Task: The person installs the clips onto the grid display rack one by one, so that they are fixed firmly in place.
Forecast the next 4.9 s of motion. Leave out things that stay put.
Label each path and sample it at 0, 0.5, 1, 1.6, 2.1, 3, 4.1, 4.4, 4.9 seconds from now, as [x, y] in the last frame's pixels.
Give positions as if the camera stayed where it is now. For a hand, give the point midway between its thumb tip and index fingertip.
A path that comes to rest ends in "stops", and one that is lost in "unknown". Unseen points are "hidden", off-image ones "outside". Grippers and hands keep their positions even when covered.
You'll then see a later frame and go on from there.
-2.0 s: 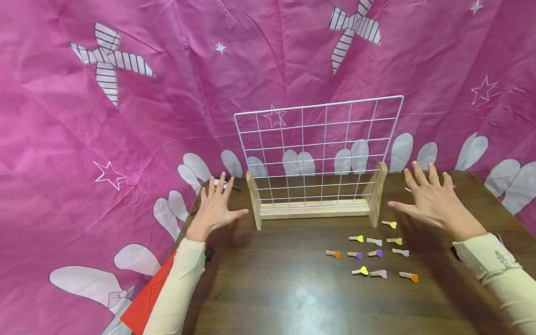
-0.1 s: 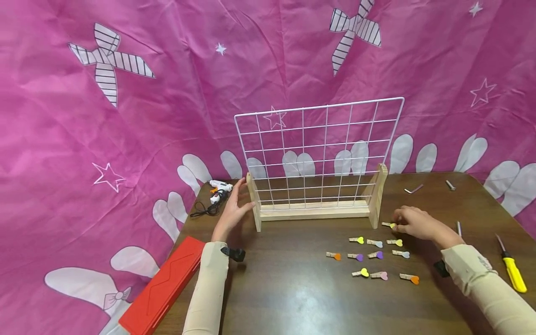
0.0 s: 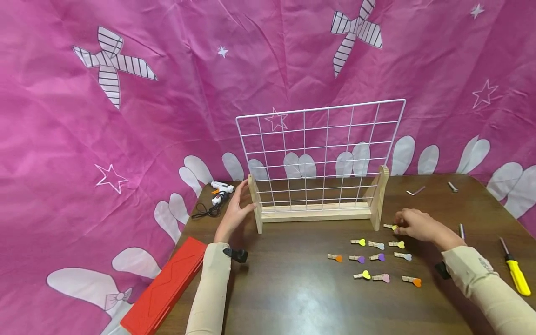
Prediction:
yellow heart wooden clip: [391, 227] [391, 229] [394, 219] [396, 204] [387, 188] [350, 144] [269, 104] [250, 109] [239, 112]
right hand: [393, 230] [394, 233] [398, 223] [400, 205] [389, 186] [353, 140] [275, 95] [255, 96] [241, 103]

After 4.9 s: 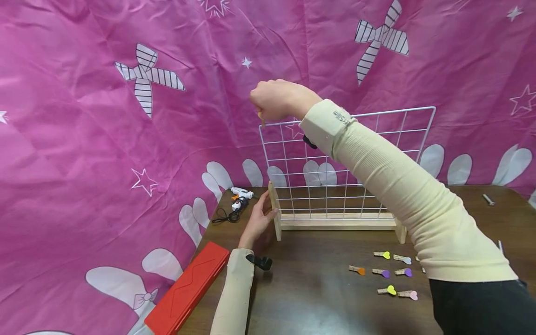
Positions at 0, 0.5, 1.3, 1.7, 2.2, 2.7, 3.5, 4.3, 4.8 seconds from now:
bright yellow heart wooden clip: [383, 254] [383, 254] [383, 254] [383, 254] [383, 254] [383, 254] [380, 254] [378, 252] [365, 233]
right hand: [264, 110] [265, 110] [268, 109] [292, 116] [331, 159] [354, 197] [385, 254] [382, 252] [367, 231]

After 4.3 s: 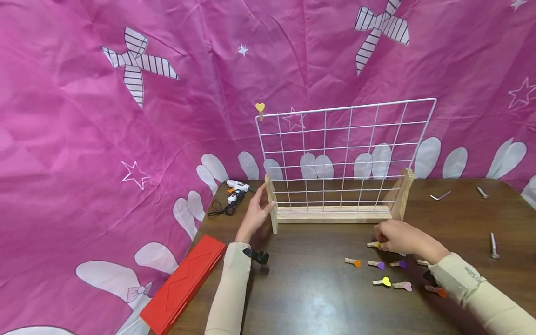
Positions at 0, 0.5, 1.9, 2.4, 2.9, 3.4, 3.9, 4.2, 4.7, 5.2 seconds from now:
bright yellow heart wooden clip: [375, 245] [363, 226] [309, 124] [283, 107] [277, 110] stops
right hand: [379, 245] [365, 224] [312, 118] [287, 101] [281, 103] [283, 102] [316, 117] [332, 149] [368, 190] [390, 232]

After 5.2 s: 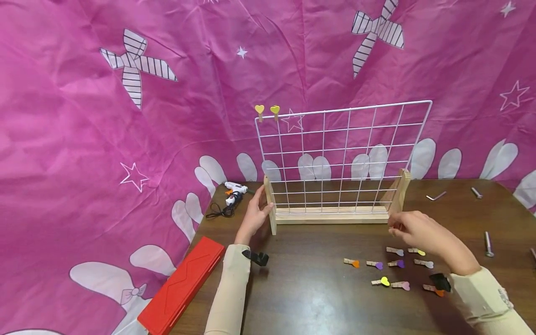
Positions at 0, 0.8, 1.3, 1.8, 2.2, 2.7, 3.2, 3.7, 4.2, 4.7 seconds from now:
white heart wooden clip: [395, 251] [394, 250] [394, 250] [378, 232] [364, 208] [342, 155] [310, 113] [291, 109] stops
right hand: [388, 231] [399, 252] [397, 253] [381, 233] [369, 207] [352, 153] [317, 106] [295, 103] [291, 106] [314, 99]

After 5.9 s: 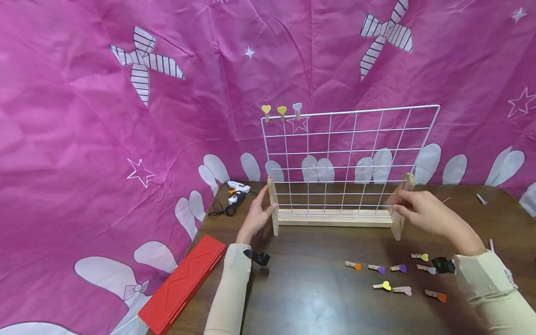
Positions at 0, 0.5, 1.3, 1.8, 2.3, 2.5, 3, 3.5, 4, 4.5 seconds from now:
yellow heart wooden clip: [420, 257] [420, 257] [420, 254] [421, 249] [399, 218] [391, 207] [367, 164] [333, 111] [317, 111] [315, 112]
right hand: [391, 207] [416, 247] [422, 257] [422, 252] [401, 219] [394, 208] [376, 162] [341, 109] [323, 107] [318, 103]

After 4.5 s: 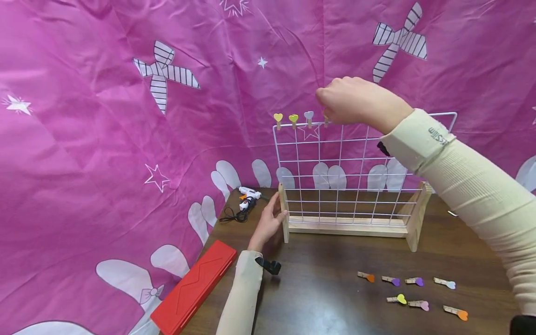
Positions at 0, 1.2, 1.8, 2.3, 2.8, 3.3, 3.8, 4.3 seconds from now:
orange heart wooden clip: [367, 276] [367, 276] [367, 276] [366, 275] [365, 276] [358, 268] [362, 208] [357, 134]
right hand: [329, 111] [367, 200] [370, 262] [367, 280] [367, 279] [360, 267] [365, 206] [361, 134]

